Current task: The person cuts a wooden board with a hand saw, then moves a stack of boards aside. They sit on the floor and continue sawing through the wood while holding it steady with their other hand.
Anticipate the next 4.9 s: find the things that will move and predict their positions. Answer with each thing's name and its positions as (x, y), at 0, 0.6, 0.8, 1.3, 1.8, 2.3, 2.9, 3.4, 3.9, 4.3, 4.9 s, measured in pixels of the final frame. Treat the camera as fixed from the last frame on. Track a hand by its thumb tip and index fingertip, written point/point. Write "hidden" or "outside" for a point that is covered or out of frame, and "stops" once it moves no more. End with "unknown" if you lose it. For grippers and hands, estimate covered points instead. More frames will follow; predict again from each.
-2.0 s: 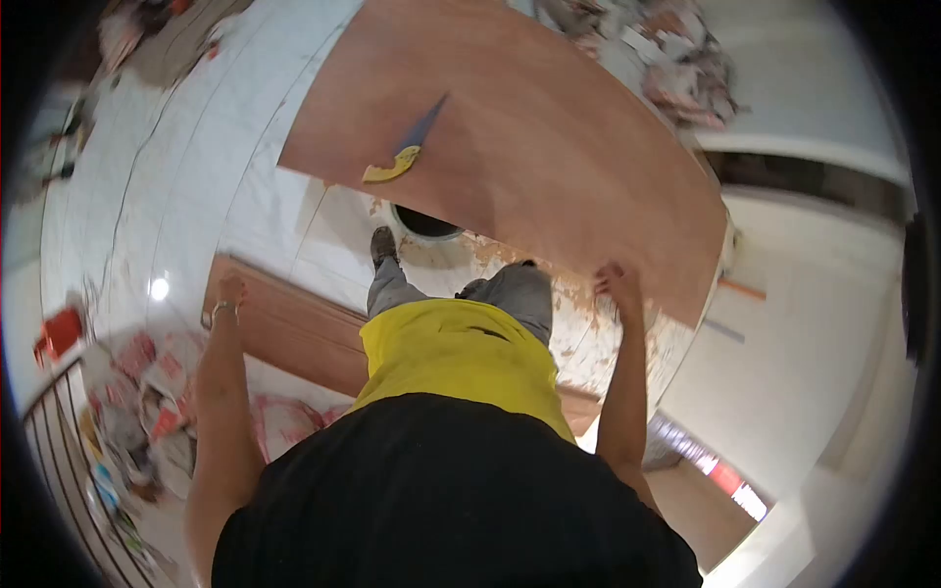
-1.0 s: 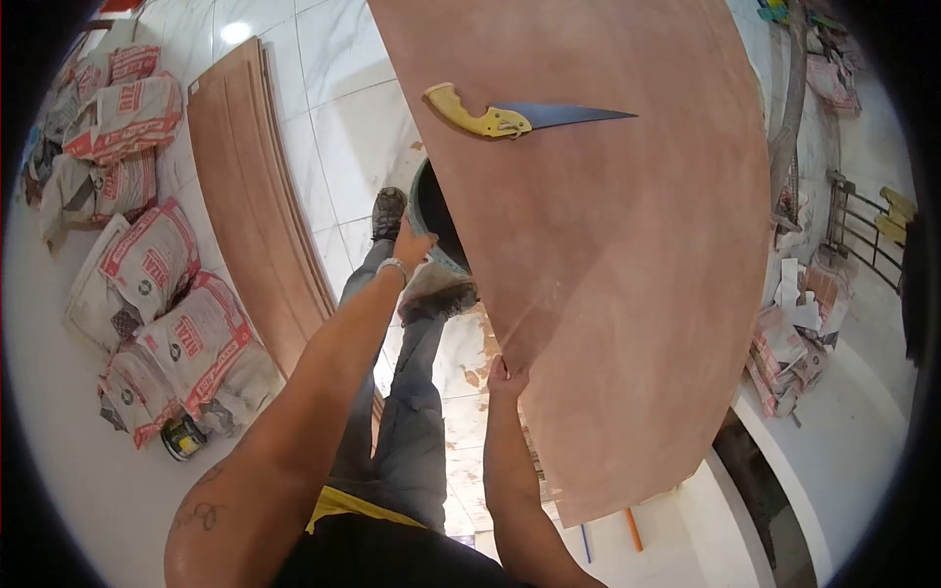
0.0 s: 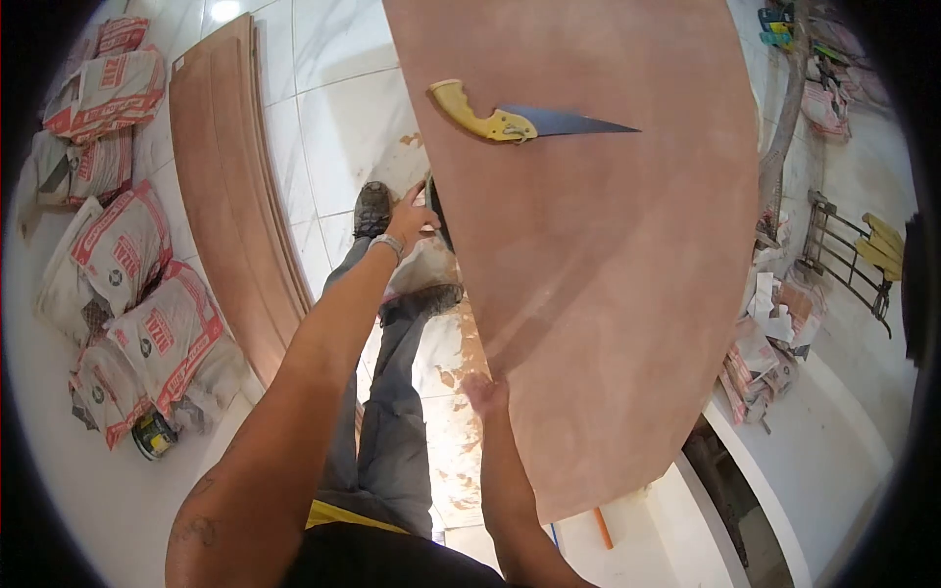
hand saw with yellow handle: (529, 123) (529, 156) (544, 208) (505, 47) (469, 9) outside outside outside outside (475, 40) (469, 12)
large plywood sheet: (595, 228) (620, 210) (620, 210) (580, 81) (555, 52) (558, 58) (556, 55) stops
left hand: (429, 214)/(419, 182) (479, 189)/(487, 163) (479, 219)/(472, 212) outside/(389, 5) stops
right hand: (497, 370)/(485, 365) (531, 242)/(518, 242) (522, 222)/(507, 221) (510, 49)/(502, 53) outside/(467, 6) outside outside outside outside (465, 18)/(471, 23) outside/(470, 12)

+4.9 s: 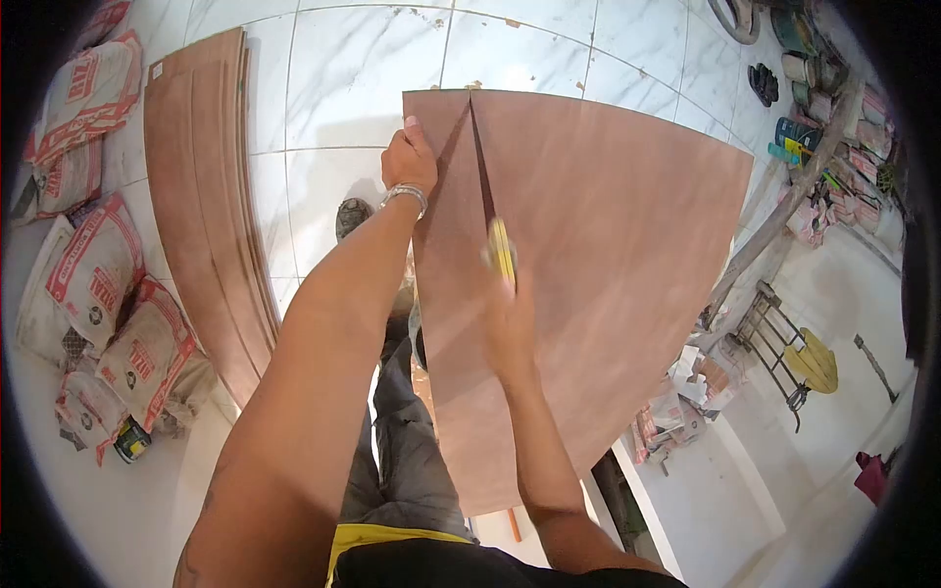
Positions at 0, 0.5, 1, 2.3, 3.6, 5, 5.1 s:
hand saw with yellow handle: (497, 229) (499, 245) (484, 172) (499, 234) (474, 90) (497, 261) (492, 180)
right hand: (495, 269)/(499, 254) (492, 258)/(499, 240) (488, 210)/(492, 200) (504, 253)/(501, 238) (479, 127)/(481, 134) (495, 291)/(495, 286) (494, 218)/(488, 221)

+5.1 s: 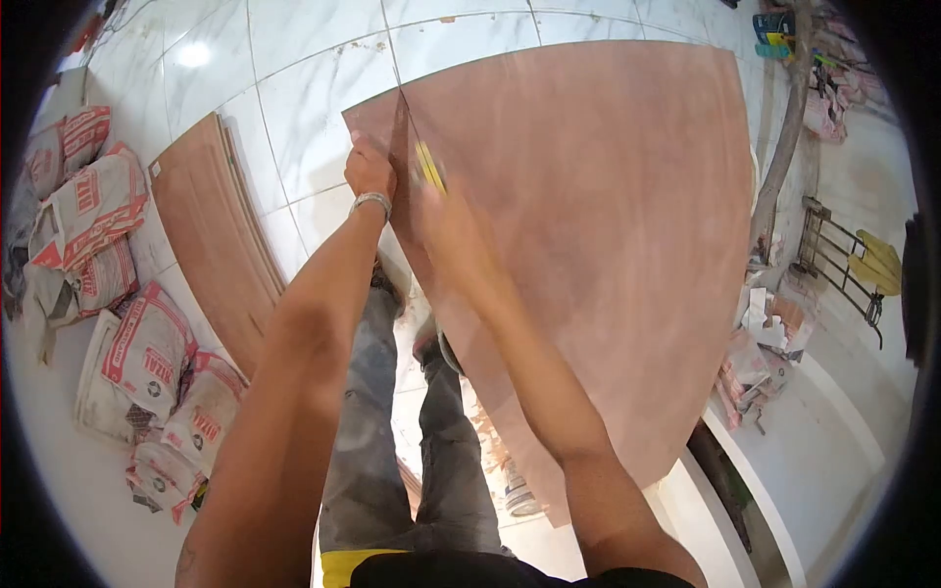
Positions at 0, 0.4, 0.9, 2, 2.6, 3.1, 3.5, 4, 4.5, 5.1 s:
hand saw with yellow handle: (423, 153) (452, 222) (448, 191) (431, 157) (413, 112) (407, 110) (410, 110) (408, 116) stops
large plywood sheet: (566, 243) (573, 245) (576, 236) (561, 247) (574, 240) (578, 219) (569, 199) stops
left hand: (360, 132)/(374, 150) (360, 134)/(378, 153) (361, 135)/(378, 153) (360, 134)/(374, 152) (362, 132)/(376, 152) (356, 137)/(369, 149) (336, 251)/(329, 251) (314, 314)/(314, 312) (301, 391)/(313, 370) (326, 351)/(310, 350)
right hand: (433, 186)/(442, 195) (455, 243)/(463, 220) (444, 206)/(462, 197) (436, 186)/(451, 179) (412, 140)/(433, 141) (407, 139)/(427, 143) (411, 142)/(428, 137) (407, 143)/(422, 136) (410, 137)/(431, 127) (395, 149)/(410, 128)

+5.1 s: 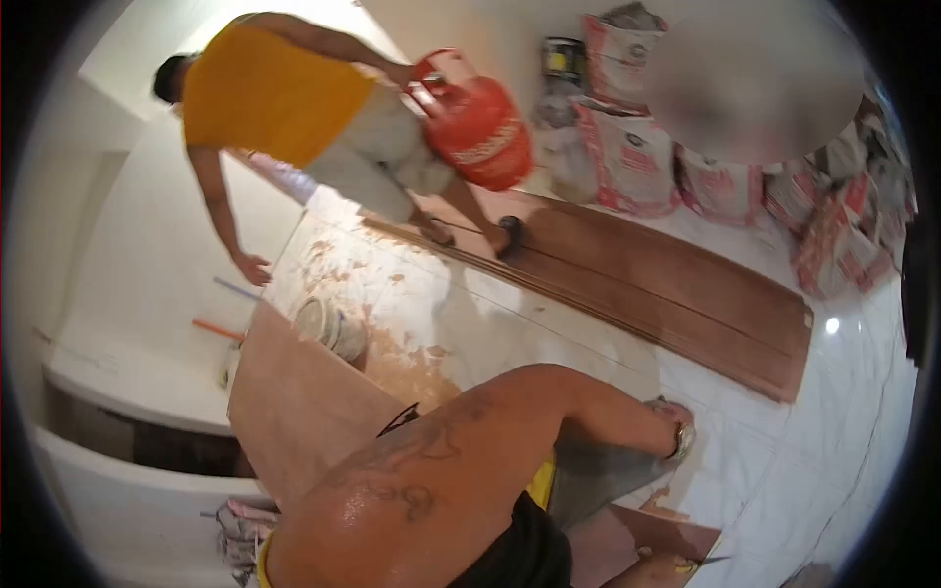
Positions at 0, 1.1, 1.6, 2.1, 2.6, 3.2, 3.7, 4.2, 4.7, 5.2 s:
hand saw with yellow handle: (691, 564) (703, 566) (703, 566) (703, 566) (697, 567) (705, 565) (687, 568) (651, 577) (649, 578) (643, 577)
large plywood sheet: (331, 426) outside stops
left hand: (659, 452)/(665, 428) (711, 543)/(724, 529) (712, 543)/(711, 528) (711, 543)/(710, 529) (713, 544)/(709, 529) (708, 542)/(706, 525) (701, 542)/(696, 526) stops
right hand: (687, 551)/(686, 559) (693, 570)/(684, 564) (686, 571)/(676, 566) (692, 569)/(681, 563) (682, 571)/(674, 568) (697, 570)/(687, 562) (672, 573)/(663, 567) (649, 579)/(643, 576) (642, 581)/(640, 578) (638, 578)/(638, 576)

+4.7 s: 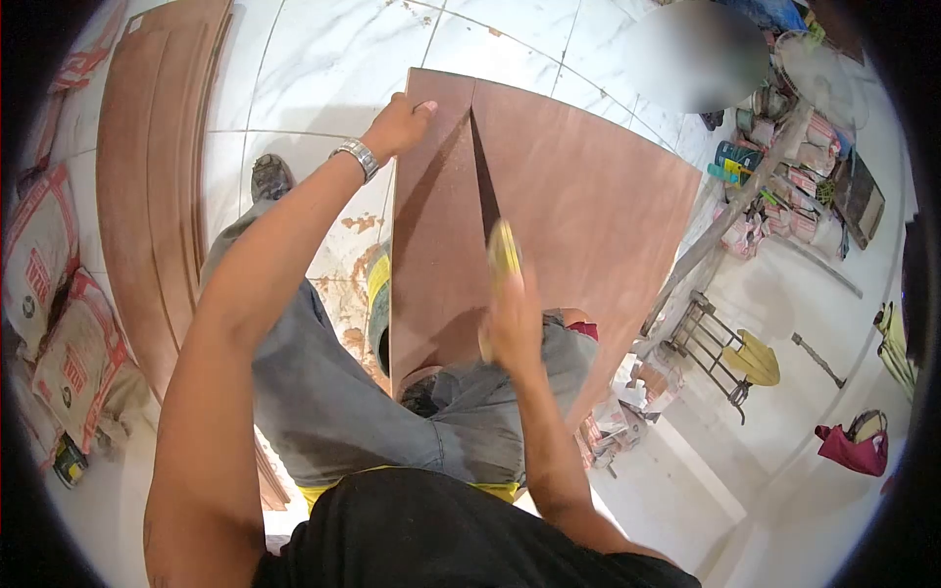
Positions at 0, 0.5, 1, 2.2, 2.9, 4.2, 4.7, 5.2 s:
hand saw with yellow handle: (500, 235) (499, 241) (482, 109) (505, 248) (481, 131) (476, 93) (477, 101) (505, 266)
right hand: (506, 262)/(501, 248) (500, 263)/(498, 244) (487, 151)/(478, 159) (500, 280)/(501, 250) (488, 175)/(484, 175) (483, 139)/(478, 147) (487, 140)/(478, 151) (496, 275)/(497, 258)

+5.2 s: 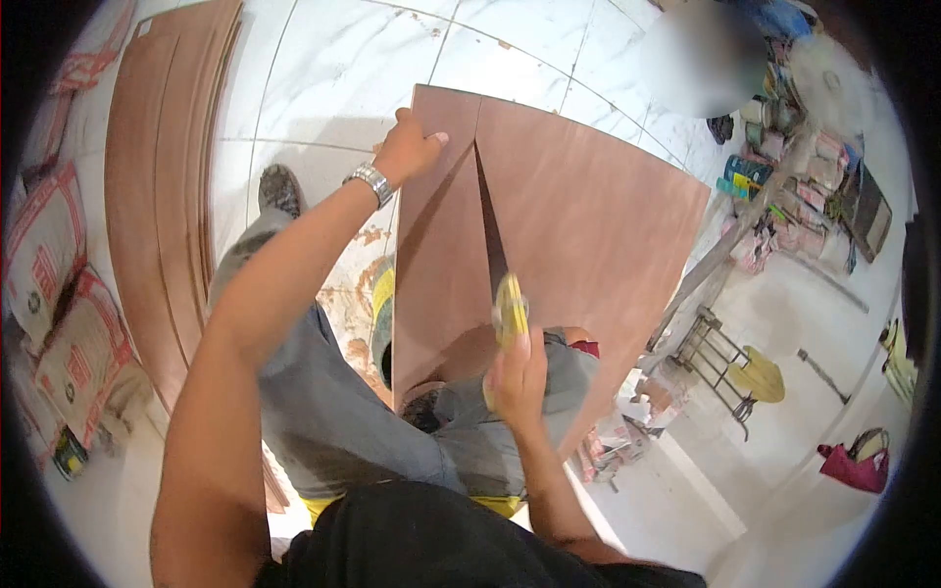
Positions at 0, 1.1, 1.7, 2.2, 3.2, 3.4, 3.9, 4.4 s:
hand saw with yellow handle: (507, 288) (491, 184) (501, 250) (483, 111) (482, 144) (489, 200) (488, 172) (482, 139)
right hand: (498, 297)/(499, 279) (497, 226)/(492, 225) (502, 282)/(502, 272) (493, 135)/(475, 152) (487, 195)/(483, 195) (495, 241)/(488, 237) (493, 221)/(489, 217) (487, 165)/(478, 176)

